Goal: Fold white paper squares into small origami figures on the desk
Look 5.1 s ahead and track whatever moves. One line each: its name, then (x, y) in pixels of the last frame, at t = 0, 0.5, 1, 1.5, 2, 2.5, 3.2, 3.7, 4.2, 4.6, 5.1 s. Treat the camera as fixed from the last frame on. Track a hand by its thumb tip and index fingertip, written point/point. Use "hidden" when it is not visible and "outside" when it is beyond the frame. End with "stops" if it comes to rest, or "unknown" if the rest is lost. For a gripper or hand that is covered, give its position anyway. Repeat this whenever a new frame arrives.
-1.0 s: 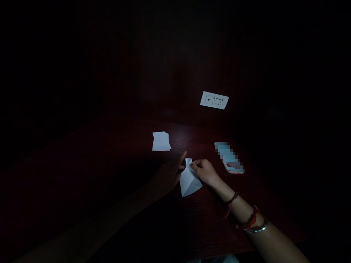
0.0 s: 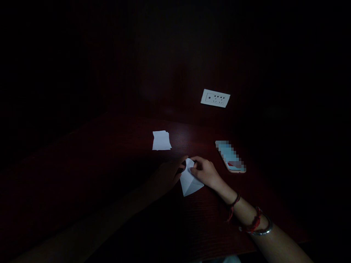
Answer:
white folded origami paper: (190, 178) (190, 178) (191, 179) (190, 181) (193, 184) (189, 183) (185, 184) (186, 182) stops
left hand: (181, 174)/(188, 158) (180, 174)/(188, 162) (181, 174)/(188, 162) (180, 175)/(187, 162) (184, 178)/(188, 177) (181, 170)/(182, 170) (181, 167)/(183, 167) stops
right hand: (193, 169)/(188, 162) (192, 165)/(188, 163) (192, 166)/(189, 164) (194, 167)/(190, 167) (191, 171)/(190, 170) (192, 169)/(187, 169) stops

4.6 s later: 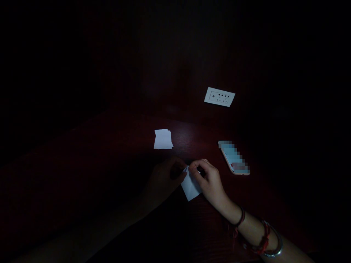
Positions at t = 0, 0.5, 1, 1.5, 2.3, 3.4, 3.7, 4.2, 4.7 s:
white folded origami paper: (190, 184) (189, 186) (192, 184) (182, 183) (187, 190) (180, 193) (179, 192) (179, 188) (183, 188)
left hand: (185, 172)/(186, 167) (184, 171)/(186, 167) (190, 177)/(186, 166) (185, 174)/(186, 169) (183, 174)/(185, 174) (180, 178)/(182, 173) (184, 181)/(184, 173) (180, 175)/(182, 169) (182, 176)/(183, 173)
right hand: (193, 168)/(190, 171) (191, 169)/(189, 171) (192, 165)/(190, 170) (190, 167)/(189, 170) (190, 172)/(188, 174) (187, 179)/(191, 184) (187, 179)/(190, 186) (187, 180)/(187, 183) (192, 175)/(185, 173)

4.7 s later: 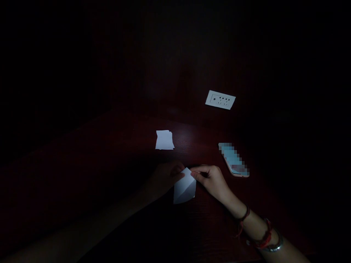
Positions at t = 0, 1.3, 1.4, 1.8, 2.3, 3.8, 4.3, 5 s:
white folded origami paper: (185, 186) (184, 190) (183, 189) (187, 188) (187, 175) stops
left hand: (184, 175)/(184, 172) (184, 169)/(183, 174) (183, 168)/(183, 173) (182, 174)/(182, 173) (177, 168)/(179, 156) (179, 179)/(183, 167) (182, 178)/(187, 164) (184, 176)/(187, 162)
right hand: (193, 174)/(187, 172) (191, 173)/(185, 177) (191, 173)/(186, 177) (191, 175)/(189, 179) (195, 169)/(192, 165) (195, 173)/(198, 159) (194, 174)/(193, 159) (193, 171)/(190, 158)

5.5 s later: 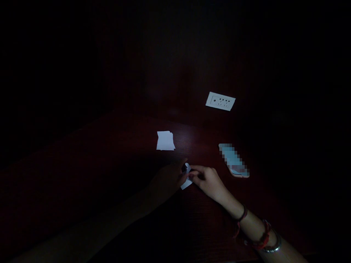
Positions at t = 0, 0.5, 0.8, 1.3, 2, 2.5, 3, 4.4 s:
left hand: (187, 173)/(187, 160) (182, 171)/(186, 166) (185, 171)/(184, 168) (179, 170)/(181, 169) (182, 171)/(184, 169) (183, 173)/(185, 171) (182, 174)/(184, 173) (184, 173)/(186, 167)

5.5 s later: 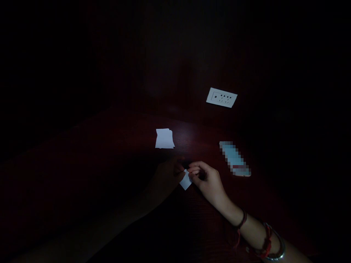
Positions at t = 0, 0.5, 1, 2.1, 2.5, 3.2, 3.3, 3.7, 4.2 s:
left hand: (184, 172)/(185, 160) (184, 172)/(186, 157) (182, 174)/(182, 159) (187, 173)/(189, 154) (183, 169)/(184, 168) (184, 172)/(184, 174) (184, 173)/(184, 174) (186, 173)/(186, 175) (186, 180)/(186, 178)
right hand: (193, 174)/(188, 167) (193, 174)/(188, 169) (190, 178)/(187, 170) (194, 169)/(191, 174) (190, 172)/(188, 171) (190, 175)/(185, 175) (191, 174)/(185, 175) (192, 174)/(184, 175) (192, 171)/(191, 177)

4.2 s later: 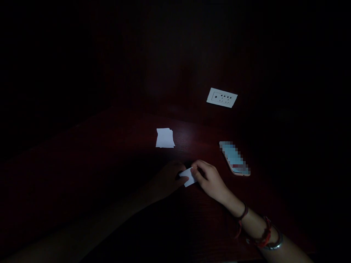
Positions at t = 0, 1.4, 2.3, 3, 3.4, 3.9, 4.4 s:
left hand: (187, 177)/(187, 175) (182, 171)/(180, 176) (183, 170)/(183, 177) (176, 173)/(182, 169) (171, 179)/(183, 178) stops
right hand: (193, 169)/(192, 174) (190, 174)/(189, 165) (192, 171)/(189, 167) (189, 185)/(183, 180) (190, 185)/(182, 180) (192, 188)/(183, 182) (196, 184)/(188, 177)

